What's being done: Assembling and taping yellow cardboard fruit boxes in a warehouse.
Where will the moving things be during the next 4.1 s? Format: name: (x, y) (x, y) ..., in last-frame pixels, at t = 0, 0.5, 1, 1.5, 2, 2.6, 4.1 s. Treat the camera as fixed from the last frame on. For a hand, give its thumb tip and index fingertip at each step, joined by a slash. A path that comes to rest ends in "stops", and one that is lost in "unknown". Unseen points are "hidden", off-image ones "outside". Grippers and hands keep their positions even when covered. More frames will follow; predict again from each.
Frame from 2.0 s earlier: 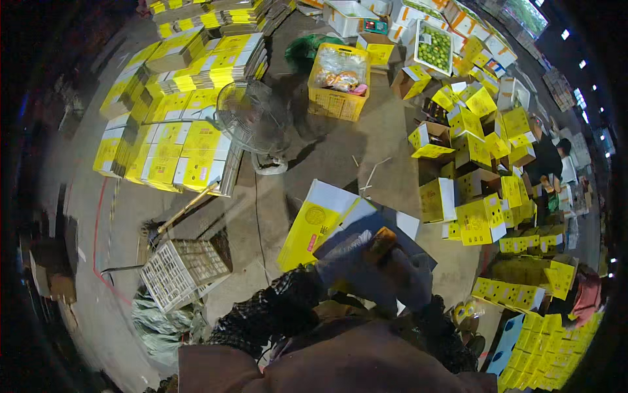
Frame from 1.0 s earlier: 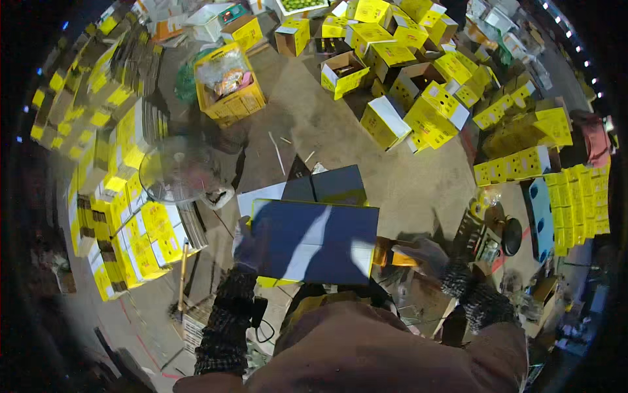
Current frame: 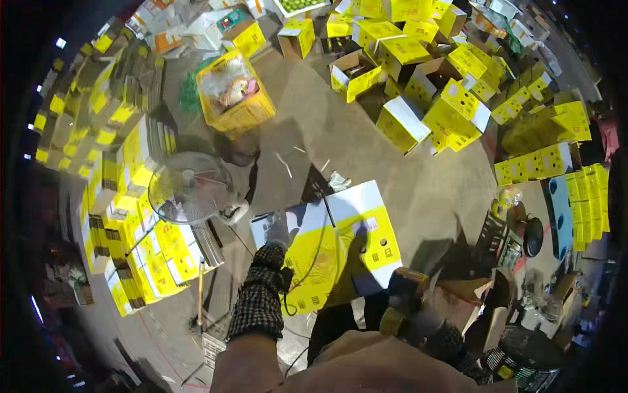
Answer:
orange tape dispenser: (405, 295) (383, 268) (382, 274) (311, 265) (345, 310) (313, 287) (482, 226)
yellow cardboard fruit box: (332, 246) (317, 335) (358, 329) (318, 312) (185, 379) (187, 371) hidden
left hand: (298, 229)/(284, 210) (275, 290)/(282, 276) (274, 265)/(262, 251) (293, 300)/(291, 277) (261, 241)/(264, 226) (298, 275)/(298, 261) (310, 218)/(303, 195)
right hand: (408, 297)/(401, 283) (396, 255)/(384, 235) (397, 275)/(390, 254) (328, 269)/(322, 258) (356, 293)/(339, 270) (343, 306)/(320, 286) (464, 252)/(479, 224)

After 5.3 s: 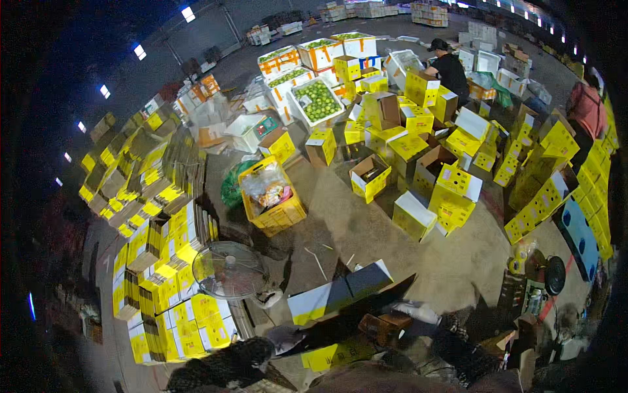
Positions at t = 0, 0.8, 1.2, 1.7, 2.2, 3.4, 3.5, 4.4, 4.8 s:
orange tape dispenser: (385, 327) (401, 245) (332, 310) (324, 326) (385, 320) (422, 347) (406, 344) (379, 337) (334, 330)
yellow cardboard fruit box: (339, 293) (339, 293) (339, 293) (339, 293) (339, 293) (359, 318) (352, 321) (335, 319) (328, 338)
left hand: (299, 326)/(292, 315) (300, 315)/(281, 303) (309, 308)/(307, 297) (308, 321)/(308, 323) (310, 316)/(298, 319) (326, 311)/(310, 300) (314, 317)/(304, 304) (297, 325)/(293, 314) (311, 355)/(312, 332)
right hand: (395, 321)/(386, 306) (398, 279)/(384, 270) (337, 325)/(330, 308) (349, 336)/(327, 322) (399, 323)/(378, 315) (417, 356)/(420, 343) (404, 346)/(407, 334) (399, 339)/(386, 324) (348, 337)/(343, 332)

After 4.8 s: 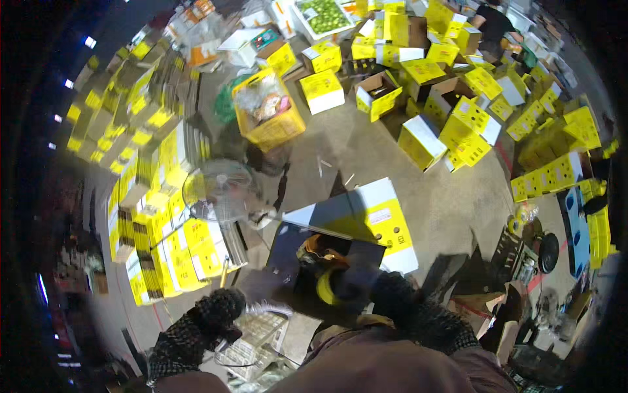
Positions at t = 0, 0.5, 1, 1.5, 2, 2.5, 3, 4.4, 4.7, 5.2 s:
orange tape dispenser: (326, 265) (362, 265) (335, 263) (316, 263) (408, 271) (475, 192) (411, 287) (405, 229) (413, 209) (333, 256)
yellow cardboard fruit box: (319, 273) (303, 266) (293, 265) (313, 259) (340, 265) (408, 8) hidden hidden hidden hidden
yellow cardboard fruit box: (365, 218) (365, 218) (365, 218) (365, 218) (365, 218) (365, 218) (346, 247) (332, 261) (345, 258) (343, 258)
left hand: (300, 294)/(301, 266) (282, 226)/(282, 215) (322, 266)/(322, 260) (296, 239)/(295, 230) (301, 244)/(290, 244) (326, 165)/(321, 143) (310, 247)/(296, 228) (317, 272)/(309, 247) (259, 238)/(263, 232) (301, 254)/(294, 245)
right hand: (342, 275)/(336, 268) (367, 260)/(358, 248) (353, 276)/(335, 256) (341, 276)/(318, 255) (414, 275)/(411, 266) (463, 221)/(477, 194) (408, 295)/(407, 283) (366, 244)/(362, 225) (391, 230)/(392, 207) (356, 274)/(337, 258)

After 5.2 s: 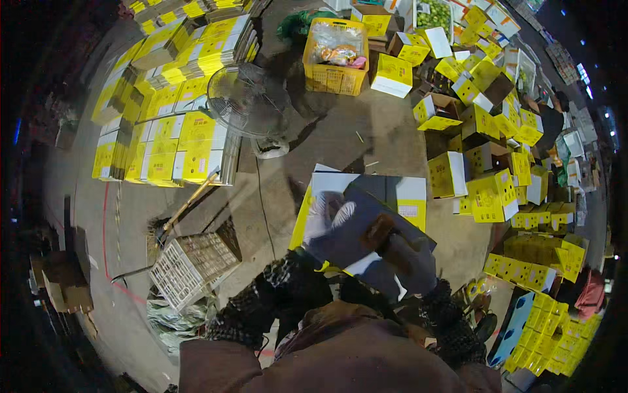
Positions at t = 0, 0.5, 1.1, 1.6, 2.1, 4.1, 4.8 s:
orange tape dispenser: (383, 237) (370, 244) (404, 276) (487, 261) (406, 293) (375, 248) (355, 255)
yellow cardboard fruit box: (368, 239) (371, 241) (355, 249) (543, 106) hidden hidden hidden
yellow cardboard fruit box: (388, 195) (388, 195) (388, 195) (388, 195) (351, 226) (366, 242) (364, 244)
left hand: (356, 219)/(352, 206) (318, 204)/(305, 193) (327, 214)/(308, 215) (403, 191)/(403, 177) (315, 196)/(311, 179) (340, 217)/(344, 192) (308, 225)/(302, 224)
right hand: (393, 264)/(391, 242) (380, 271)/(377, 242) (402, 280)/(405, 273) (475, 274)/(486, 264) (406, 291)/(408, 278) (388, 264)/(396, 241) (370, 278)/(360, 253)

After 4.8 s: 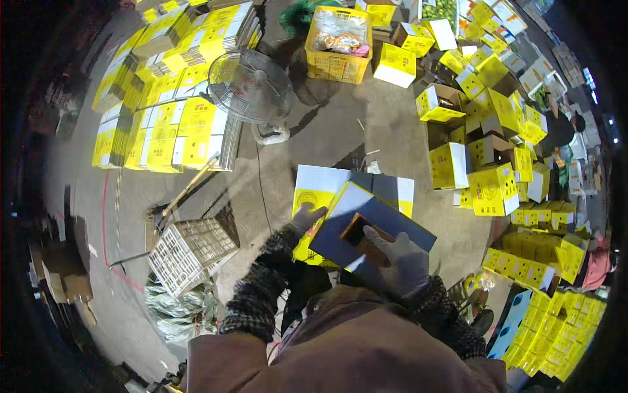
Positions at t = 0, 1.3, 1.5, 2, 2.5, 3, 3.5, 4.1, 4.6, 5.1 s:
orange tape dispenser: (364, 236) (471, 263) (397, 295) (414, 263) (410, 290) (364, 220) (449, 213) (378, 210) (368, 225) (430, 259)
yellow cardboard fruit box: (371, 234) (520, 128) stops
yellow cardboard fruit box: (324, 189) (324, 189) (339, 221) (345, 243) (352, 204) (327, 206) (344, 216) (362, 221) (370, 219) (359, 230)
left hand: (318, 208)/(312, 207) (366, 185)/(369, 172) (341, 187)/(336, 159) (330, 223)/(339, 220) (332, 181)/(330, 172) (350, 215)/(348, 196) (307, 178)/(301, 167) (343, 187)/(334, 171) (312, 188)/(313, 190) (339, 194)/(312, 183)
right hand: (377, 260)/(369, 233) (457, 271)/(472, 259) (395, 300)/(399, 289) (419, 262)/(433, 243) (416, 252)/(422, 229) (371, 235)/(364, 226) (439, 221)/(427, 216) (396, 224)/(386, 212) (380, 246)/(377, 217) (438, 271)/(428, 251)

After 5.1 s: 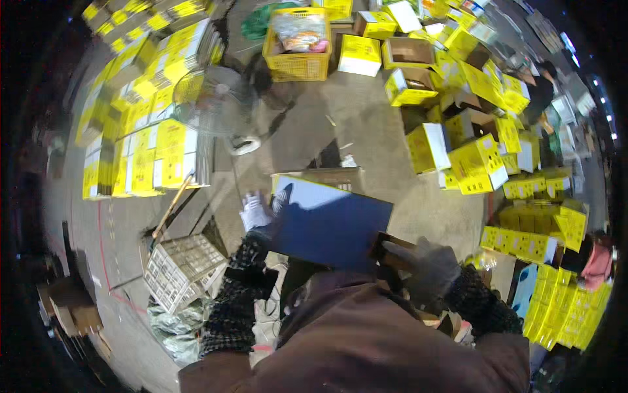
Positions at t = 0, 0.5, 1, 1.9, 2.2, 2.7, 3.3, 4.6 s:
orange tape dispenser: (392, 252) (377, 250) (468, 209) (343, 223) (231, 186) (182, 123) hidden (160, 204)
yellow cardboard fruit box: (329, 226) (335, 220) (566, 53) hidden hidden hidden hidden hidden
left hand: (287, 195)/(262, 188) (292, 201)/(294, 173) (393, 231)/(393, 212) (78, 287)/(80, 242) (47, 230)/(55, 205) (96, 192)/(101, 184) (105, 187)/(100, 190) (120, 158)/(123, 160)
right hand: (405, 264)/(389, 242) (377, 229)/(381, 228) (459, 229)/(480, 201) (335, 217)/(329, 210) (223, 190)/(228, 193) (175, 148)/(184, 139) (156, 134)/(167, 131) (148, 216)/(160, 216)

